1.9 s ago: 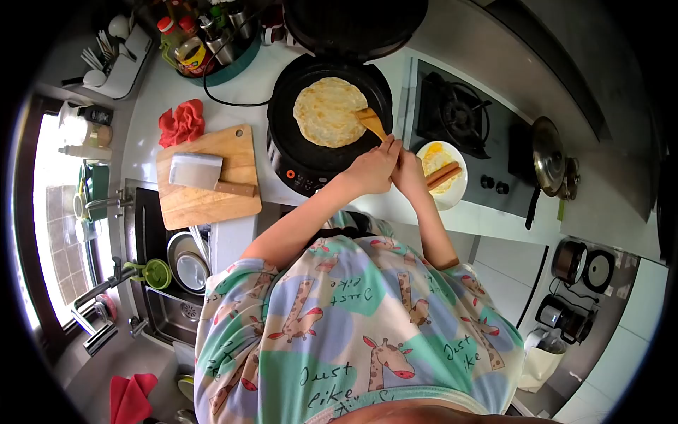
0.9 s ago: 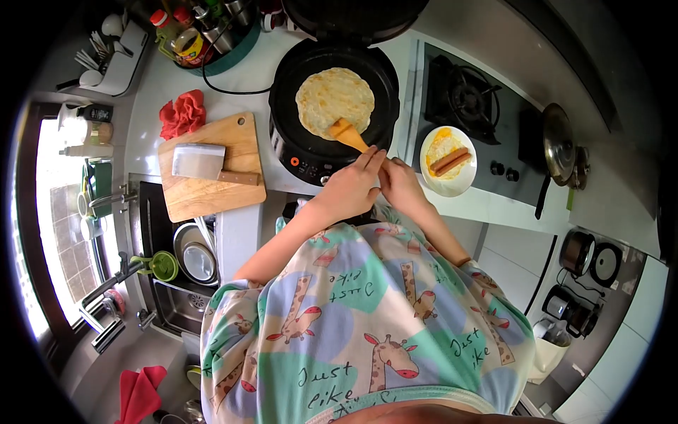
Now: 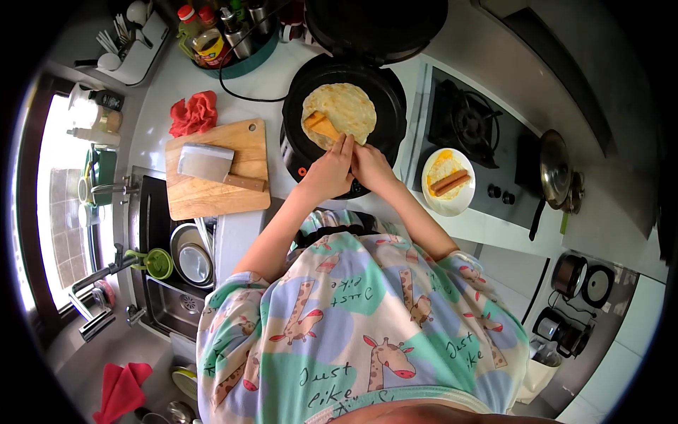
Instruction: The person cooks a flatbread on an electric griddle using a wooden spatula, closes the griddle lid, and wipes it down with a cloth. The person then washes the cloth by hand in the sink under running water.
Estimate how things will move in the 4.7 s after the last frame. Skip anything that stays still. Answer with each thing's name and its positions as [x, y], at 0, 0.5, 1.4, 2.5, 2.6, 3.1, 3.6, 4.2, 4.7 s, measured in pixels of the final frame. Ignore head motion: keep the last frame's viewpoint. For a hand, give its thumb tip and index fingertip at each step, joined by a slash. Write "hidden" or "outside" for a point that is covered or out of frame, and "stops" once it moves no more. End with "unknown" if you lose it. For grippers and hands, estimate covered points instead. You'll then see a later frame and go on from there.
wooden spatula: [329, 130] [327, 114] [354, 108] [382, 132] [385, 135] [375, 154] [352, 146] [335, 133] [330, 108]
left hand: [346, 174]/[347, 135] [345, 158]/[346, 119] [363, 155]/[373, 115] [392, 184]/[401, 147] [394, 186]/[402, 148] [388, 204]/[395, 166] [373, 196]/[377, 157] [354, 175]/[352, 136] [349, 153]/[348, 114]
right hand: [351, 155]/[350, 150] [348, 138]/[348, 132] [365, 136]/[368, 131] [393, 164]/[397, 160] [396, 166]/[400, 162] [394, 185]/[394, 181] [376, 178]/[377, 172] [355, 154]/[357, 151] [349, 131]/[351, 128]

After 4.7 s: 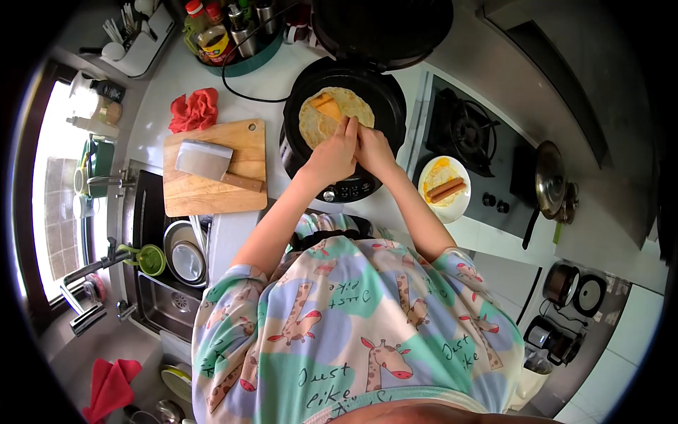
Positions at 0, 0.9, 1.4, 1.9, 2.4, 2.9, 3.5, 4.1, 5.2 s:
wooden spatula: [333, 111] [365, 107] [378, 121] [386, 133] [381, 154] [368, 161] [347, 153] [338, 146] [333, 112]
left hand: [349, 157]/[351, 118] [372, 154]/[380, 116] [383, 170]/[394, 135] [390, 182]/[402, 147] [389, 201]/[401, 168] [378, 206]/[390, 171] [362, 199]/[369, 162] [357, 190]/[360, 152] [348, 159]/[352, 120]
right hand: [350, 135]/[352, 132] [372, 132]/[376, 124] [384, 149]/[388, 144] [393, 160]/[396, 155] [394, 185]/[395, 179] [383, 188]/[383, 183] [365, 179]/[366, 175] [357, 169]/[357, 166] [347, 139]/[349, 132]

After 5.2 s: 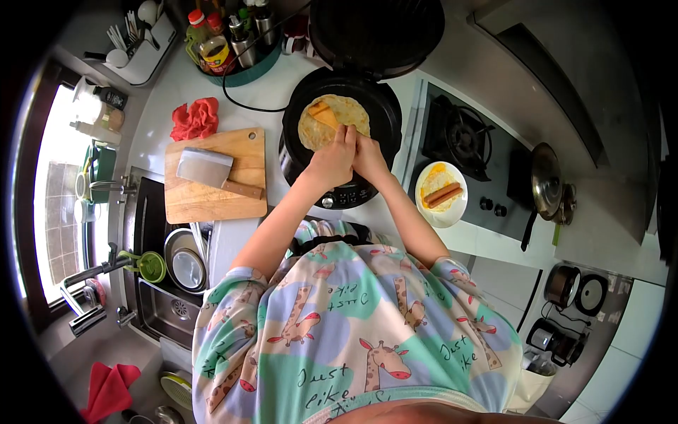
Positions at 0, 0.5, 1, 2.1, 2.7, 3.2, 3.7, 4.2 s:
wooden spatula: [329, 120] [332, 114] [348, 110] [373, 130] [378, 151] [372, 163] [360, 168] [350, 165]
left hand: [344, 165]/[349, 127] [347, 159]/[351, 121] [357, 157]/[365, 119] [380, 175]/[391, 142] [386, 196]/[398, 162] [383, 211]/[393, 174] [370, 220]/[381, 181] [365, 210]/[375, 175]
right hand: [344, 146]/[345, 140] [344, 139]/[347, 132] [355, 135]/[359, 129] [381, 158]/[385, 152] [391, 177]/[391, 171] [385, 190]/[387, 180] [376, 194]/[375, 185] [367, 192]/[365, 176]

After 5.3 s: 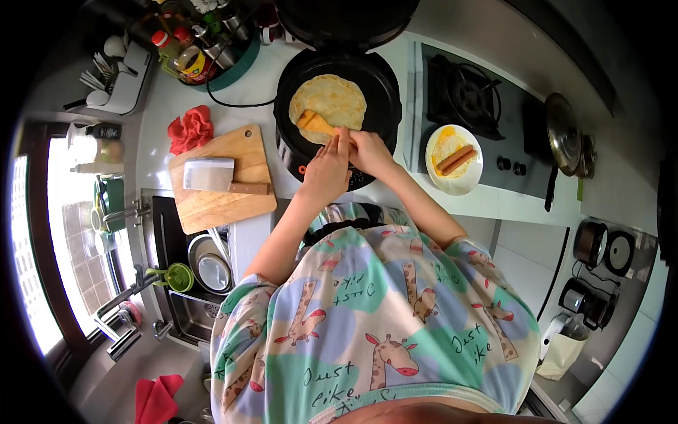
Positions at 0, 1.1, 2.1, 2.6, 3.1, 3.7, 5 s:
wooden spatula: [321, 126] [335, 93] [372, 115] [385, 156] [373, 150] [379, 145] [379, 142]
left hand: [346, 171]/[341, 130] [357, 137]/[353, 97] [389, 164]/[395, 129] [397, 201]/[408, 162] [388, 204]/[397, 165] [393, 201]/[404, 161] [389, 197]/[396, 165]
right hand: [346, 143]/[345, 139] [348, 115]/[350, 101] [386, 140]/[388, 126] [405, 176]/[401, 165] [390, 182]/[390, 163] [403, 175]/[398, 157] [397, 163]/[390, 144]

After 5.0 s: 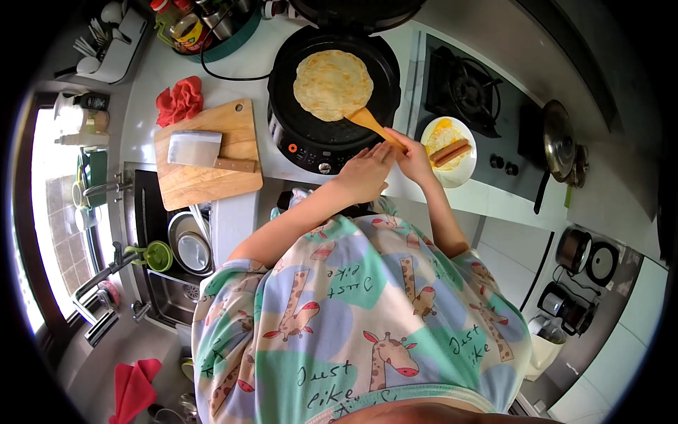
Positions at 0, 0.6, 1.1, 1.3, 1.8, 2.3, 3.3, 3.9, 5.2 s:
wooden spatula: [375, 126] [365, 95] [356, 78] [356, 79] [375, 109] [379, 108] [332, 122] [319, 111] [346, 69]
round flatbread: [333, 85] [312, 74] [306, 67] [309, 67] [319, 78] [326, 79] [332, 86] stops
left hand: [381, 183]/[392, 150] [381, 171]/[391, 134] [376, 172]/[383, 136] [375, 173]/[383, 137] [377, 169]/[384, 138] [384, 168]/[392, 134] [357, 170]/[361, 135] [347, 161]/[349, 124] [359, 122]/[364, 84]
right hand: [392, 149]/[386, 129] [389, 110]/[383, 101] [381, 91]/[375, 83] [382, 91]/[375, 84] [391, 125]/[389, 111] [392, 128]/[389, 115] [359, 141]/[347, 123] [343, 127]/[334, 111] [353, 91]/[358, 74]

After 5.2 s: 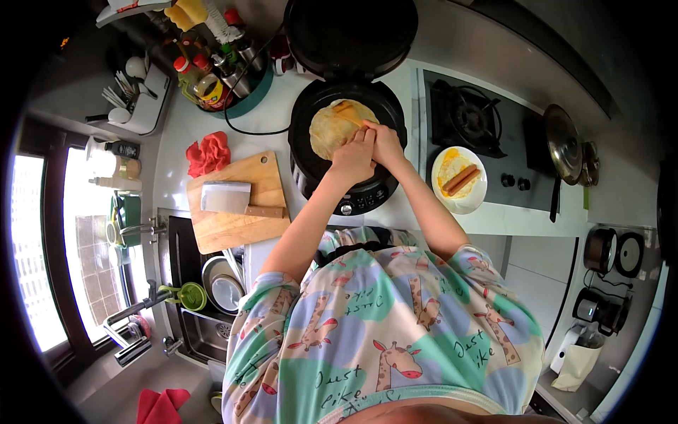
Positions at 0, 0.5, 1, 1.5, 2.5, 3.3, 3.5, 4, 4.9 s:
wooden spatula: [354, 118] [377, 129] [388, 141] [388, 165] [363, 176] [339, 158] [336, 148] [331, 138] [332, 132]
left hand: [371, 164]/[371, 129] [389, 178]/[393, 149] [400, 188]/[405, 163] [399, 212]/[407, 187] [381, 216]/[386, 195] [361, 195]/[362, 175] [359, 188]/[358, 165] [350, 173]/[350, 151] [351, 166]/[351, 144]
right hand: [363, 137]/[365, 121] [385, 153]/[387, 137] [398, 164]/[399, 147] [401, 191]/[399, 173] [385, 200]/[376, 180] [361, 179]/[351, 165] [358, 170]/[348, 156] [344, 158]/[342, 142] [344, 150]/[344, 133]

